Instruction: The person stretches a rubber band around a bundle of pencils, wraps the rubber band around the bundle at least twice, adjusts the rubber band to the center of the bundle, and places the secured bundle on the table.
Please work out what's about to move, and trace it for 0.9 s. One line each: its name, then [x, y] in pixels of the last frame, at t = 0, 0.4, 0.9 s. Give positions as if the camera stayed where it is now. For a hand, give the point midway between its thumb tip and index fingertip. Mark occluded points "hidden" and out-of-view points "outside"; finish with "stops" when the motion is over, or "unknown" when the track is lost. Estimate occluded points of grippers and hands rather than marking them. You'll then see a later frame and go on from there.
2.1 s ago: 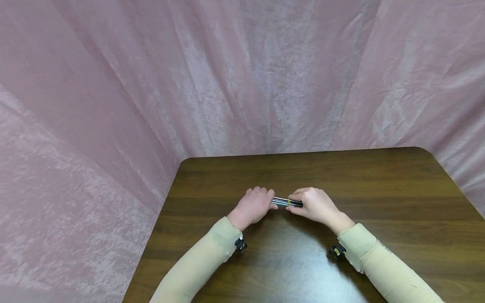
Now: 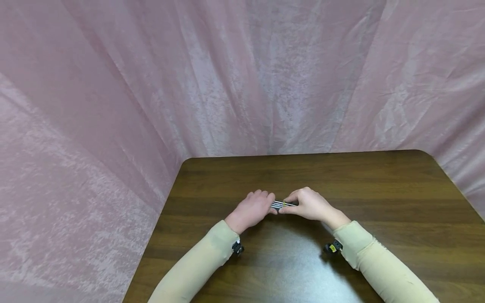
left hand: [270, 208] [264, 203] [268, 197]
right hand: [278, 209] [289, 206] [297, 201]

